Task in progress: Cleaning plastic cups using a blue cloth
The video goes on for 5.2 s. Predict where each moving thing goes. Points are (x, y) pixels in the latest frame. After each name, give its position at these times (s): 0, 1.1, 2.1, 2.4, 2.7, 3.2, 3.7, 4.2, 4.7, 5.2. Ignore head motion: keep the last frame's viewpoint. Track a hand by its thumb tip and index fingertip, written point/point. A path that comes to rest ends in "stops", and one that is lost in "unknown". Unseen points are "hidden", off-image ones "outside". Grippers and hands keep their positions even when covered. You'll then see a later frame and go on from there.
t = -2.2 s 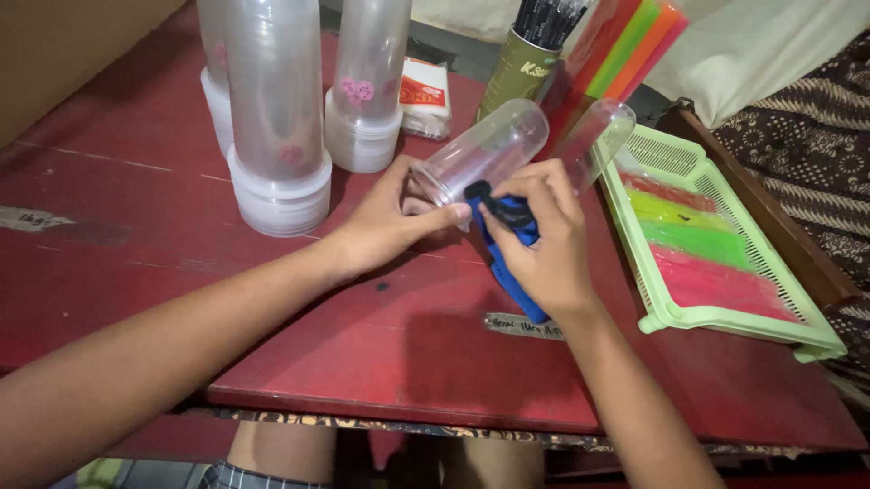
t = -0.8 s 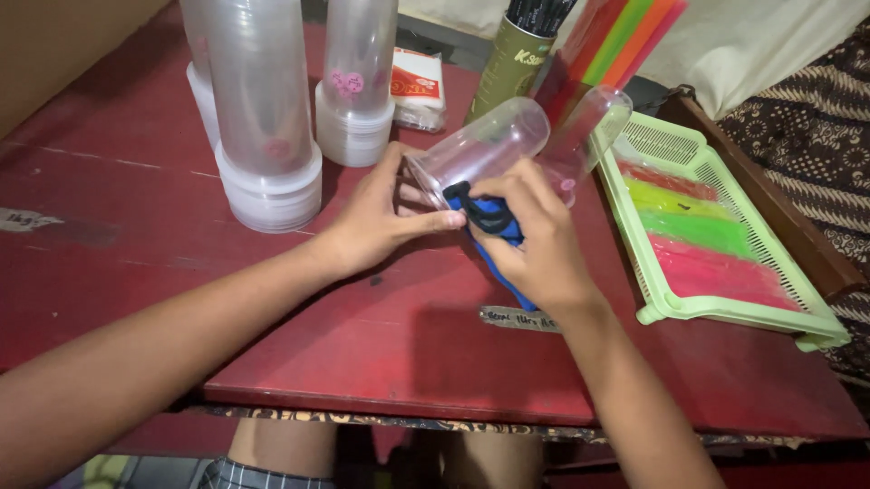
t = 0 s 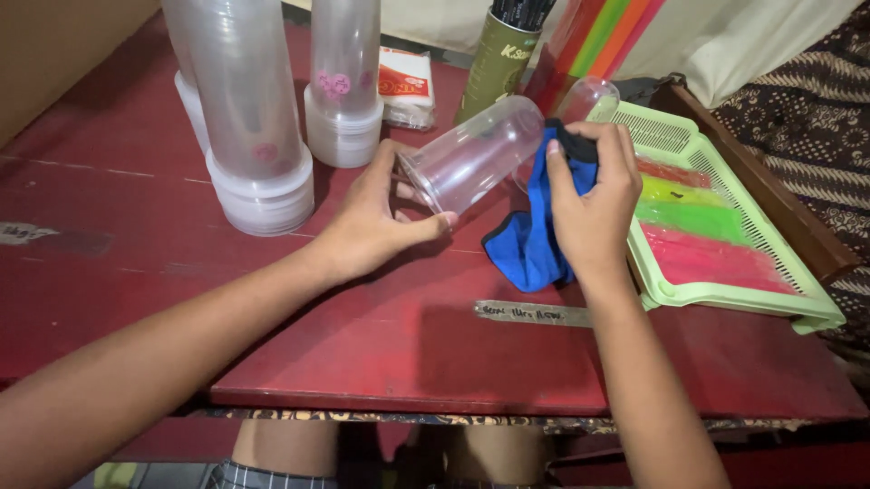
clear plastic cup with pink sticker: (472, 155) (466, 170) (465, 153) (479, 164) (473, 166) (480, 165) (473, 154) (477, 169) (479, 170) (483, 175)
blue cloth with black trim: (538, 215) (497, 230) (490, 232) (491, 230) (507, 222) (527, 211) (495, 225) (499, 212) (536, 211) (543, 213)
left hand: (451, 224)/(423, 161) (456, 241)/(429, 156) (449, 237)/(423, 151) (445, 242)/(440, 138) (446, 238)/(437, 138) (457, 245)/(439, 148) (461, 238)/(430, 142) (442, 242)/(445, 140) (447, 241)/(445, 136) (446, 247)/(452, 139)
right hand: (556, 145)/(567, 134) (465, 197)/(474, 182) (464, 200)/(465, 191) (466, 194)/(468, 182) (501, 169)/(509, 153) (542, 149)/(558, 140) (467, 207)/(467, 191) (481, 185)/(486, 171) (558, 150)/(564, 132) (568, 147)/(573, 133)

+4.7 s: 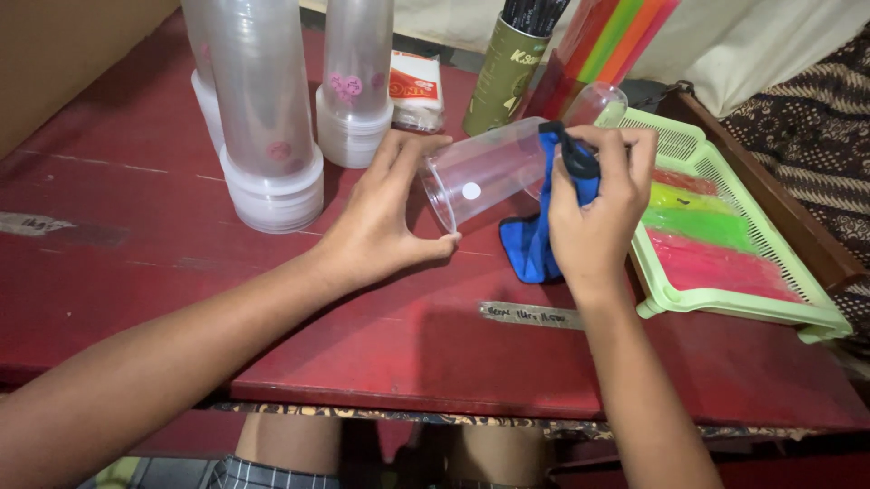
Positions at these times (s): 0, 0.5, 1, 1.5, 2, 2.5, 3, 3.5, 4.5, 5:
clear plastic cup with pink sticker: (487, 171) (491, 176) (479, 188) (474, 170) (473, 165) (482, 176) (483, 179) (478, 170) (478, 173) (494, 177)
blue cloth with black trim: (542, 212) (550, 214) (522, 209) (498, 215) (495, 219) (512, 205) (536, 211) (521, 204) (512, 208) (544, 209)
left hand: (454, 240)/(455, 137) (453, 246)/(461, 140) (450, 256)/(460, 158) (462, 244)/(440, 122) (466, 248)/(438, 145) (451, 245)/(463, 148) (445, 245)/(461, 152) (448, 243)/(459, 140) (444, 233)/(472, 153) (453, 234)/(481, 165)
right hand: (566, 153)/(572, 134) (576, 150)/(580, 136) (510, 179)/(513, 160) (474, 201)/(480, 179) (470, 209)/(474, 184) (500, 179)/(500, 161) (554, 153)/(569, 131) (519, 170)/(533, 151) (503, 179)/(502, 160) (574, 148)/(576, 136)

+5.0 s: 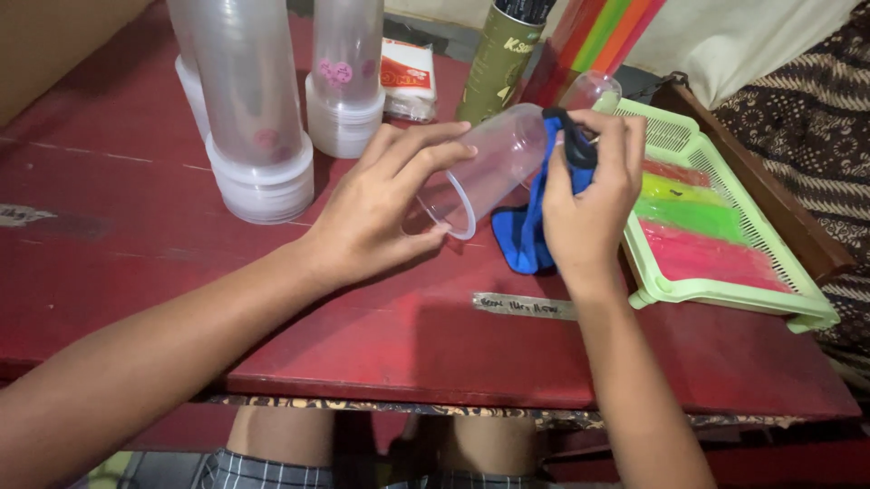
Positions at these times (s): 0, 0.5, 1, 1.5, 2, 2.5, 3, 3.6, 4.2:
clear plastic cup with pink sticker: (485, 166) (472, 165) (468, 151) (472, 176) (472, 169) (457, 164) (458, 165) (477, 181) (470, 162)
blue cloth with black trim: (536, 198) (511, 195) (485, 202) (515, 197) (527, 202) (485, 197) (487, 192) (522, 205) (515, 194)
left hand: (444, 224)/(472, 152) (443, 233)/(462, 134) (440, 226)/(445, 130) (443, 243)/(462, 161) (435, 236)/(464, 163) (440, 231)/(452, 121) (431, 222)/(440, 97) (417, 229)/(470, 166) (413, 212)/(479, 155)
right hand: (566, 136)/(568, 124) (511, 165)/(515, 142) (470, 191)/(475, 164) (517, 151)/(525, 139) (552, 143)/(554, 131) (468, 190)/(473, 165) (481, 177)/(482, 150) (542, 170)/(532, 134) (520, 165)/(517, 135)

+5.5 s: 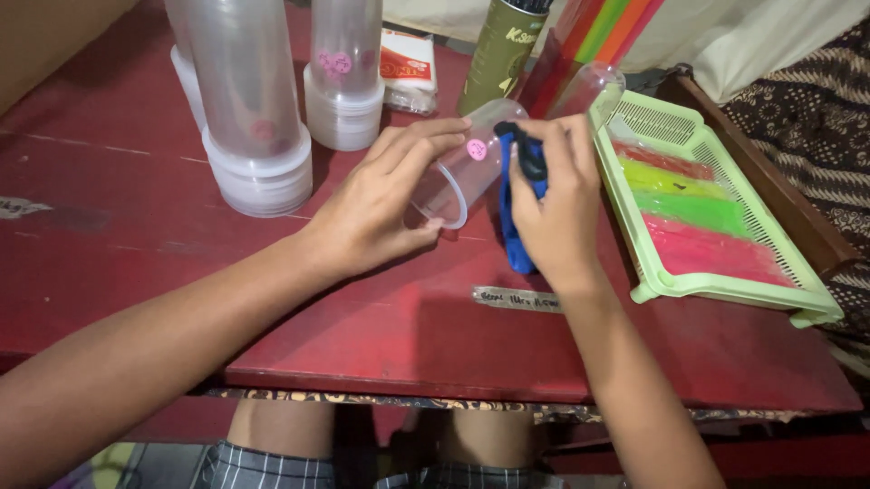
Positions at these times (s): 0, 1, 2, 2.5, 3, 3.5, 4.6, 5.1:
clear plastic cup with pink sticker: (468, 162) (460, 146) (469, 162) (471, 159) (459, 148) (457, 153) (461, 158) (475, 159)
blue cloth with black trim: (514, 190) (488, 201) (519, 188) (528, 184) (485, 204) (504, 180) (496, 176) (544, 184)
left hand: (436, 215)/(463, 144) (440, 224)/(446, 121) (440, 233)/(457, 139) (455, 235)/(461, 136) (448, 224)/(454, 123) (455, 226)/(443, 122) (437, 224)/(458, 134) (444, 227)/(469, 139)
right hand: (517, 147)/(518, 128) (468, 189)/(474, 162) (514, 151)/(523, 129) (543, 137)/(554, 127) (464, 196)/(470, 165) (496, 161)/(507, 144) (487, 168)/(484, 140) (562, 130)/(567, 120)

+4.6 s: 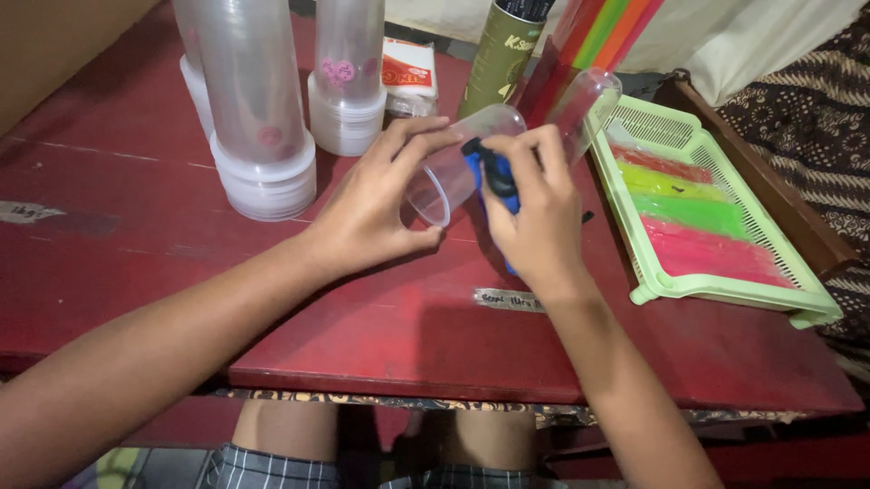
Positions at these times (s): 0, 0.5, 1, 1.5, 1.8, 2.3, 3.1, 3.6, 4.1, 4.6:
clear plastic cup with pink sticker: (462, 162) (476, 162) (458, 160) (461, 167) (470, 173) (478, 174) (465, 153) (453, 148) (466, 147) (476, 157)
blue cloth with black trim: (496, 179) (543, 187) (491, 197) (486, 203) (508, 187) (533, 188) (494, 199) (489, 192) (480, 202) (485, 199)
left hand: (439, 227)/(459, 139) (446, 229)/(469, 143) (446, 231)/(457, 136) (425, 218)/(467, 150) (443, 224)/(459, 164) (438, 233)/(454, 177) (470, 251)/(464, 134) (440, 221)/(429, 116) (449, 219)/(437, 114) (441, 220)/(457, 117)
right hand: (487, 171)/(484, 145) (560, 134)/(564, 124) (470, 186)/(473, 161) (463, 188)/(467, 167) (501, 154)/(505, 142) (553, 136)/(559, 130) (473, 182)/(469, 158) (469, 175)/(470, 159) (456, 189)/(459, 168) (464, 181)/(462, 160)

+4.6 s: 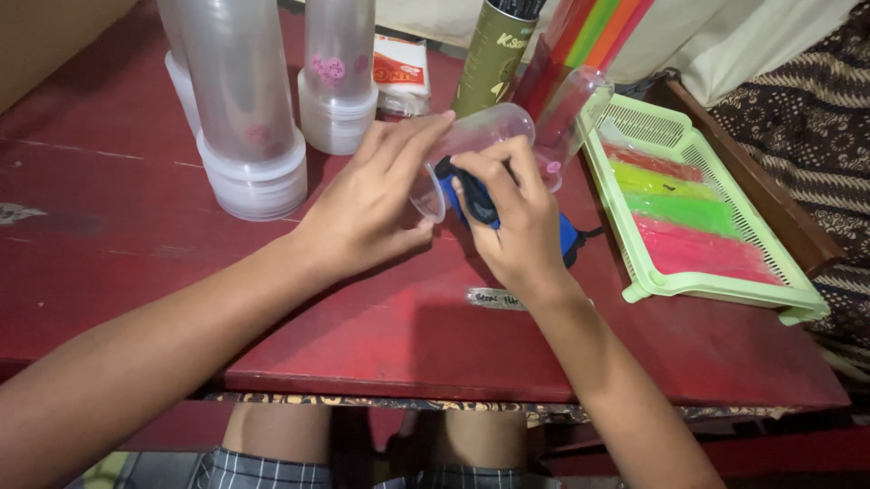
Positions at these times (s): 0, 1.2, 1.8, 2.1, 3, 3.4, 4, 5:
clear plastic cup with pink sticker: (468, 156) (463, 133) (461, 163) (446, 157) (454, 166) (459, 179) (448, 168) (465, 182)
blue cloth with black trim: (477, 198) (507, 175) (534, 183) (522, 187) (528, 204) (526, 201) (514, 190) (528, 213)
left hand: (433, 220)/(448, 115) (447, 205)/(399, 120) (430, 226)/(438, 138) (428, 229)/(431, 126) (431, 207)/(452, 137) (435, 239)/(452, 137) (439, 233)/(439, 131) (429, 233)/(462, 133)
right hand: (456, 180)/(454, 159) (504, 156)/(514, 137) (552, 135)/(547, 106) (527, 143)/(521, 116) (543, 145)/(534, 144) (536, 143)/(528, 147) (520, 148)/(524, 134) (539, 146)/(534, 168)

